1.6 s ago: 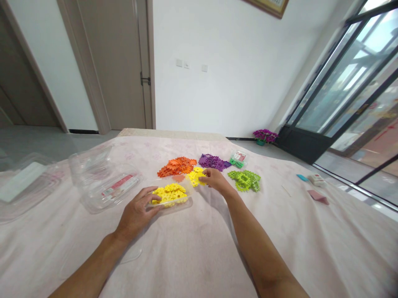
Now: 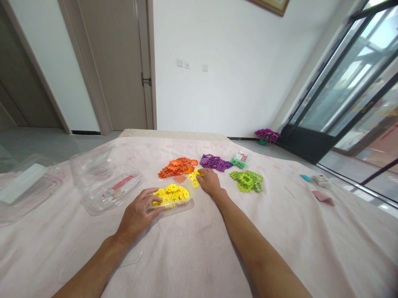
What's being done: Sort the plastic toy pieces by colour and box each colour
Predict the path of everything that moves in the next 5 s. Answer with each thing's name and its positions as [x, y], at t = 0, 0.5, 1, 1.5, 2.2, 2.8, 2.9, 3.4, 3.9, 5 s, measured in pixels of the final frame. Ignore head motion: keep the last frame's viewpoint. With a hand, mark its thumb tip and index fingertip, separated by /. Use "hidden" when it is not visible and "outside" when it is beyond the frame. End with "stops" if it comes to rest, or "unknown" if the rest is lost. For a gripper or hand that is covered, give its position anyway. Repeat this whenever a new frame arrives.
yellow toy pieces: [198, 173] [199, 171] [202, 174] [202, 175] [188, 176] hidden hidden hidden hidden hidden
left hand: [162, 206]/[161, 203] [162, 206]/[161, 202] [162, 206]/[161, 203] [161, 206]/[161, 203] [162, 205]/[159, 182] [162, 205]/[162, 202] [162, 205]/[162, 202] [162, 206]/[162, 202] [162, 206]/[163, 202] [162, 205]/[163, 196]
right hand: [199, 176]/[199, 172] [201, 175]/[205, 173] [202, 177]/[206, 174] [205, 175]/[204, 173] [179, 178]/[178, 170] [194, 180]/[193, 173] [193, 182]/[192, 174] [192, 182]/[193, 176] [191, 184]/[193, 178] [196, 182]/[193, 177]

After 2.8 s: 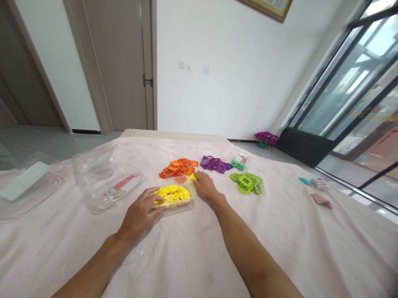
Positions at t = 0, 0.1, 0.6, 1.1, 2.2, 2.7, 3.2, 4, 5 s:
clear plastic lid: [104, 252] [104, 252] [104, 252] [104, 252] [104, 252] [104, 252] [104, 252] [100, 255] [140, 232]
left hand: [163, 205]/[163, 203] [163, 206]/[163, 202] [163, 206]/[163, 203] [163, 206]/[163, 202] [163, 205]/[164, 196] [162, 205]/[165, 201] [160, 205]/[162, 187] [120, 238]/[135, 212] [149, 188]/[148, 197]
right hand: [194, 181]/[193, 174] [193, 183]/[192, 175] [192, 183]/[193, 177] [191, 185]/[193, 179] [196, 183]/[193, 178] [196, 189]/[194, 184] [191, 176]/[189, 174] [192, 177]/[188, 179] [167, 191]/[165, 192]

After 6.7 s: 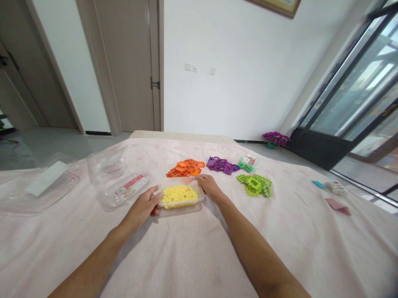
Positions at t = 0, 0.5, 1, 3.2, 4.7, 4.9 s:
clear plastic box of yellow pieces: [180, 197] [180, 197] [179, 197] hidden [161, 160] [161, 160]
clear plastic lid: [180, 192] [180, 193] [179, 193] hidden [161, 157] [161, 157]
clear plastic box: [125, 190] [125, 190] [125, 190] [125, 190] [159, 200] [160, 200]
left hand: [165, 193]/[160, 187] [167, 198]/[160, 188] [166, 197]/[161, 188] [160, 189]/[165, 192] [168, 204]/[177, 204] [164, 203]/[172, 203]

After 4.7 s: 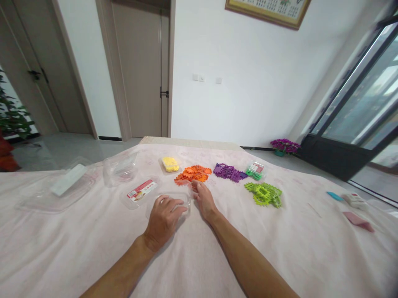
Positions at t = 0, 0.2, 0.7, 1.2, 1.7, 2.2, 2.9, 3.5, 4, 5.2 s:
clear plastic box: [170, 204] [172, 204] [175, 204] [175, 204] [175, 204] [177, 203] [178, 202] [177, 199] [175, 198] [166, 199]
orange square toy piece: hidden hidden hidden hidden [196, 182] [176, 183] [172, 194] [172, 192] [162, 191] [162, 191]
orange square toy piece: hidden hidden hidden hidden hidden hidden [196, 185] [200, 183] [172, 199] [172, 199]
left hand: [178, 209]/[187, 209] [174, 208]/[182, 208] [150, 182]/[156, 177] [158, 187]/[163, 184] [170, 200]/[171, 186] [173, 210]/[169, 183] [174, 209]/[172, 203] [173, 204]/[167, 207] [172, 203]/[168, 203] [152, 189]/[156, 195]
right hand: [198, 185]/[193, 183] [192, 189]/[190, 185] [202, 186]/[198, 176] [192, 180]/[187, 178] [200, 174]/[200, 173] [181, 189]/[181, 189] [202, 183]/[201, 182] [199, 187]/[205, 184] [191, 186]/[190, 178] [190, 189]/[186, 185]

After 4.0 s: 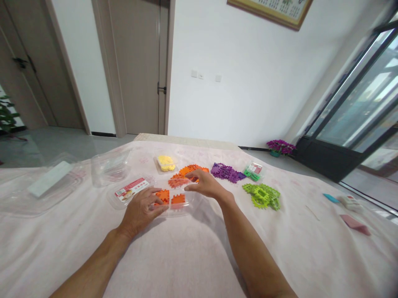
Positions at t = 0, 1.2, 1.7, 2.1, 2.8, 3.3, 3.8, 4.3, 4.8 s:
clear plastic box: [169, 202] [160, 204] [160, 203] [158, 204] [162, 201] [163, 200] [165, 202] [169, 205] [171, 204]
orange toy piece: hidden [181, 187] [190, 187] [170, 188] [171, 199] [171, 199] [171, 199] [171, 199] hidden
orange gear toy piece: hidden hidden hidden hidden [193, 186] [195, 187] [195, 184] [179, 184] [164, 197]
left hand: [166, 206]/[162, 206] [144, 190]/[148, 197] [147, 190]/[150, 198] [148, 191]/[152, 197] [149, 191]/[151, 194] [148, 191]/[152, 196] [150, 191]/[155, 191] [154, 193]/[158, 182] [159, 198]/[165, 187]
right hand: [187, 187]/[186, 179] [186, 190]/[182, 186] [193, 181]/[191, 177] [176, 191]/[173, 185] [195, 187]/[196, 182] [199, 186]/[200, 185] [202, 184]/[202, 183] [182, 184]/[186, 179] [178, 185]/[176, 179]

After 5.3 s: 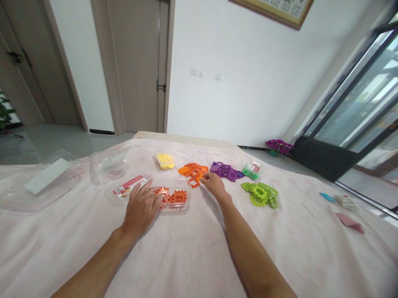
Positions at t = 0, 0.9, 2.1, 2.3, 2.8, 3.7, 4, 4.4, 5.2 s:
orange frame toy piece: [195, 180] [195, 180] [191, 176] [181, 189] [173, 197] stops
bunch of orange toy pieces: [193, 171] [193, 171] [193, 171] [193, 171] [193, 171] [190, 172] [193, 179] [196, 184] [205, 199]
left hand: [161, 197]/[163, 199] [161, 196]/[163, 199] [161, 196]/[163, 197] [161, 196]/[164, 197] [161, 197]/[164, 197] [160, 195]/[162, 199] [160, 195]/[162, 199] [160, 197]/[163, 199] [154, 190]/[155, 180]
right hand: [203, 179]/[203, 178] [201, 180]/[200, 180] [193, 175]/[196, 175] [186, 187]/[187, 182] [179, 194]/[178, 197] [183, 168]/[189, 162] [185, 177]/[189, 171] unknown

